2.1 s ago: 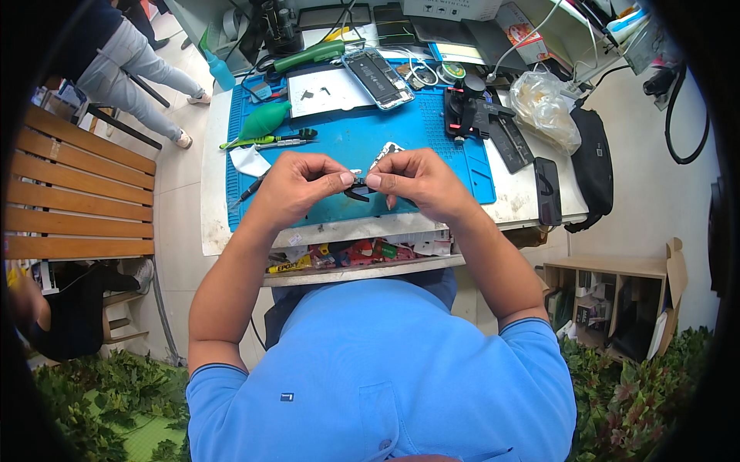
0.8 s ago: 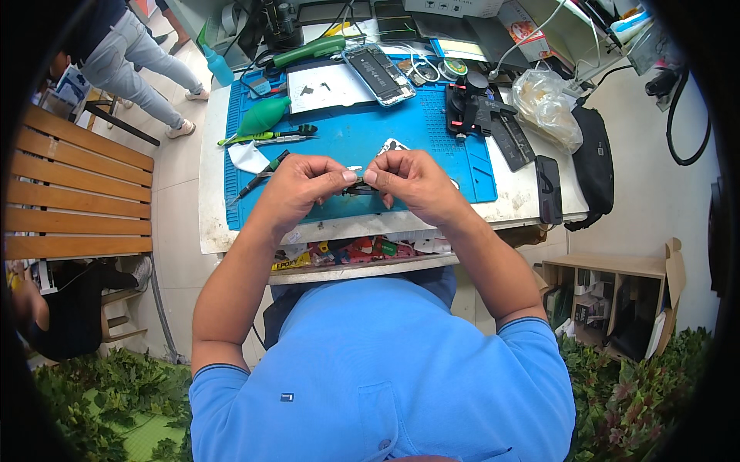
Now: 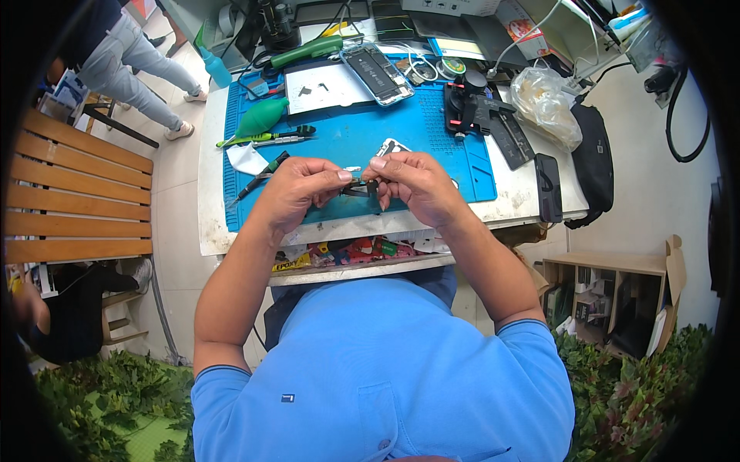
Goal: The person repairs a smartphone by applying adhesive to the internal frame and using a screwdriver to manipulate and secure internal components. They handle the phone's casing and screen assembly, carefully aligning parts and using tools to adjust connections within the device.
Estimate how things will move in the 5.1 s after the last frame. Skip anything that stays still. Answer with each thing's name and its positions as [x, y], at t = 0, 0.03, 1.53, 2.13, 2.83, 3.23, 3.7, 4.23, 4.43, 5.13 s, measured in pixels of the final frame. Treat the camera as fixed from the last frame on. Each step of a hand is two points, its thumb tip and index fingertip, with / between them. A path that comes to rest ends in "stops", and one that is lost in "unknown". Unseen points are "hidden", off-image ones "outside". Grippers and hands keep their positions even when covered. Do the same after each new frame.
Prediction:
small black flex cable assembly: [360, 186] [360, 186] [320, 157] [303, 136] [296, 131] stops
black phone screen assembly: [394, 148] [394, 148] [408, 174] [403, 182] hidden hidden hidden hidden hidden hidden
left hand: [346, 173]/[348, 183] [346, 173]/[348, 183] [305, 149]/[309, 156] [285, 133]/[290, 141] [276, 129]/[283, 137] [276, 128]/[282, 134] [277, 128]/[284, 134] [274, 133]/[282, 139] [268, 138]/[277, 142] [272, 131]/[280, 134]
right hand: [373, 163]/[367, 177] [373, 163]/[368, 176] [409, 169]/[426, 158] [412, 209]/[418, 166] unknown

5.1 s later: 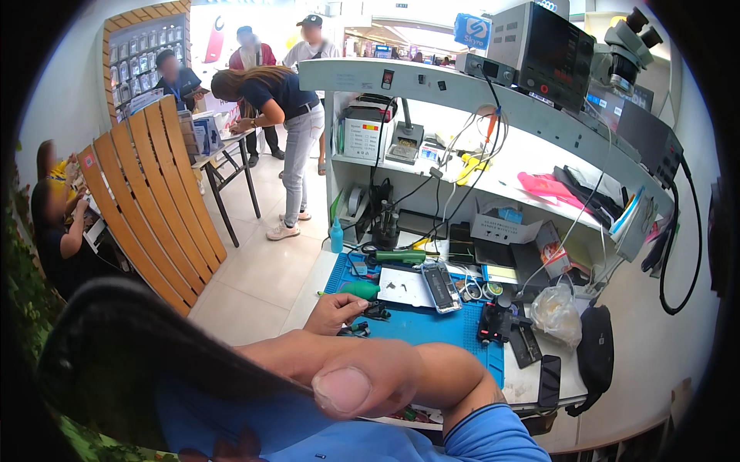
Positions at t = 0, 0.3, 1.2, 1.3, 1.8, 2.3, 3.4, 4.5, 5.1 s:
small black flex cable assembly: [377, 312] [376, 312] [378, 312] [378, 313] [377, 312] [377, 311] [377, 316] hidden [389, 346]
black phone screen assembly: [191, 375] [198, 370] [244, 458] [212, 449] [295, 459] outside [423, 438] [443, 298] [445, 305]
left hand: [362, 303]/[365, 307] [363, 304]/[366, 306] [365, 305]/[367, 309] [365, 304]/[367, 310] [365, 305]/[369, 309] [364, 305]/[367, 309] [364, 309]/[365, 315] [382, 347]/[371, 303] [422, 276]/[424, 258]
right hand: [335, 391]/[186, 427] [354, 376]/[178, 422] [338, 451]/outside [373, 461]/outside [345, 461]/[175, 437] outside/[168, 443] [488, 440]/[276, 423] [487, 310]/[412, 287] [474, 306]/[427, 293]

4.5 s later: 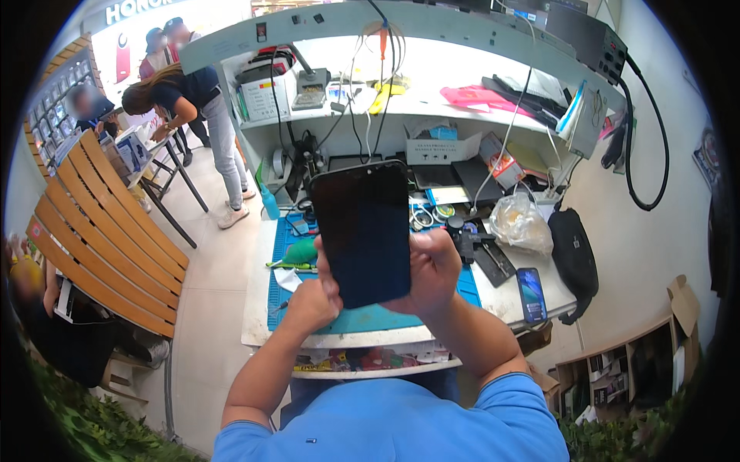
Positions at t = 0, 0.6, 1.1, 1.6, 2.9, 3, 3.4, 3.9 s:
black phone screen assembly: [363, 234] [388, 240] [386, 248] [386, 253] hidden hidden [396, 276] [417, 306]
left hand: [345, 301]/[322, 259] [350, 217]/[348, 197] [368, 210]/[365, 204] [366, 215]/[364, 210] unknown
right hand: [419, 235]/[324, 231] [420, 234]/[365, 233] [412, 238]/[363, 237] [410, 243]/[361, 245] outside/[210, 442] outside/[207, 420] [400, 307]/[403, 259] [422, 328]/[427, 292]

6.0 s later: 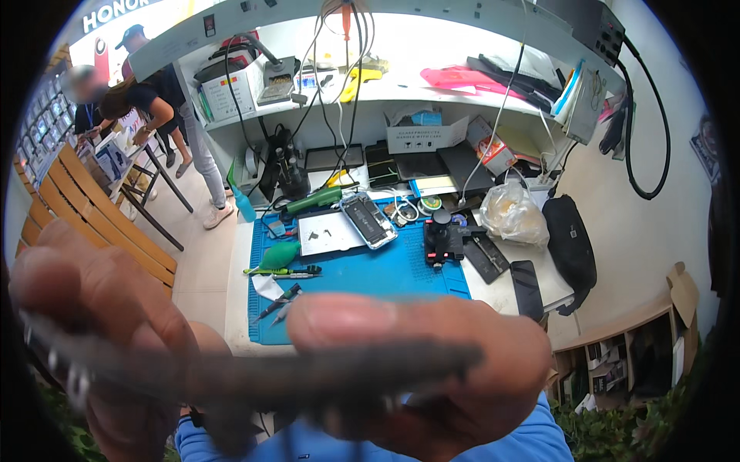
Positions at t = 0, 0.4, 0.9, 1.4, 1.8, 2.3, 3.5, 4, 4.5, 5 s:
black phone screen assembly: [254, 370] [106, 275] hidden hidden hidden hidden [398, 300] [417, 303] stops
right hand: [313, 391]/[278, 264] [304, 340]/[257, 205] unknown

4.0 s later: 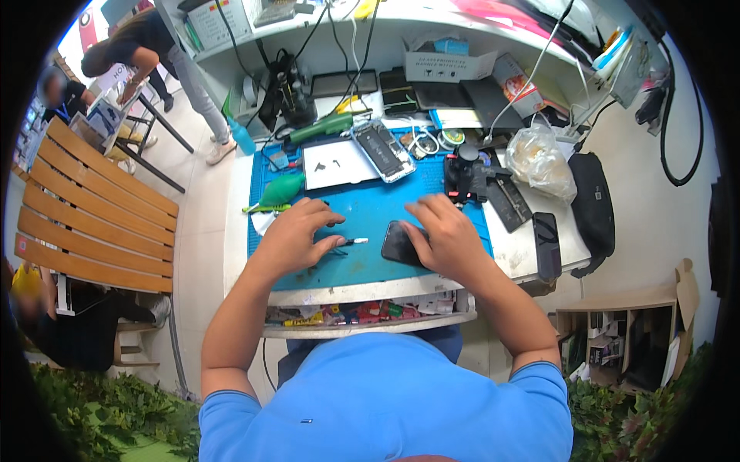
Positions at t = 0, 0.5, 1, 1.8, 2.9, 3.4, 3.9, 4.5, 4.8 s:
small black flex cable assembly: [342, 245] [342, 245] [342, 245] [342, 245] [346, 229] [345, 228] [346, 235] [351, 222] [351, 226]
left hand: [338, 243]/[339, 224] [272, 225]/[279, 214] [332, 244]/[332, 230] [332, 247]/[330, 241] [341, 221]/[340, 225] [343, 218]/[340, 225] [342, 221]/[341, 226] [342, 214]/[343, 221] [346, 217]/[344, 220]
right hand: [406, 226]/[410, 210] [418, 237]/[415, 230] [399, 263]/[396, 254] [357, 249]/[357, 242] [351, 218]/[350, 221] [354, 217]/[358, 223] [351, 221]/[350, 223] [359, 210]/[357, 218] [357, 209]/[356, 220]

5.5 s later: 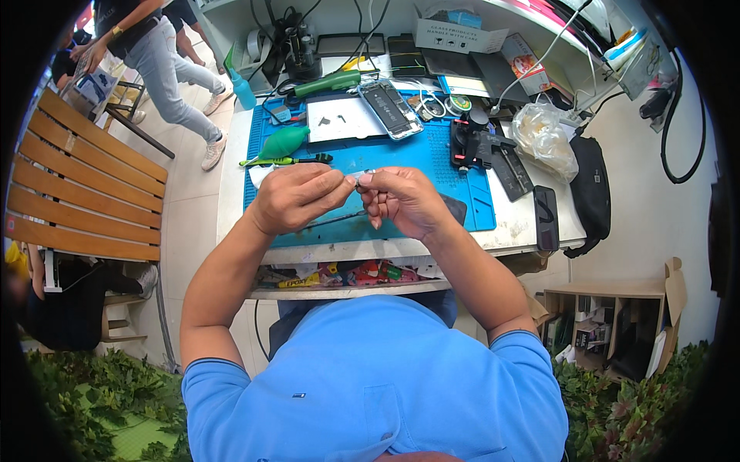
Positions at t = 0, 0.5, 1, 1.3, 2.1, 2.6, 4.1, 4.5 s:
green rubber air blower: [284, 142] [284, 142] [284, 142] [284, 142] [286, 139] [275, 135] [327, 173] [331, 169]
left hand: [340, 190]/[351, 180] [347, 182]/[341, 143] [358, 192]/[344, 149] [358, 193]/[347, 150] [299, 151]/[282, 109] [255, 119]/[282, 98] [360, 165]/[348, 175] [361, 167]/[350, 173]
right hand: [366, 176]/[362, 189] [362, 178]/[360, 187] [367, 195]/[360, 176] [367, 197]/[360, 174] [367, 191]/[362, 175] [358, 186]/[364, 168] [351, 192]/[361, 179] [351, 193]/[361, 180]

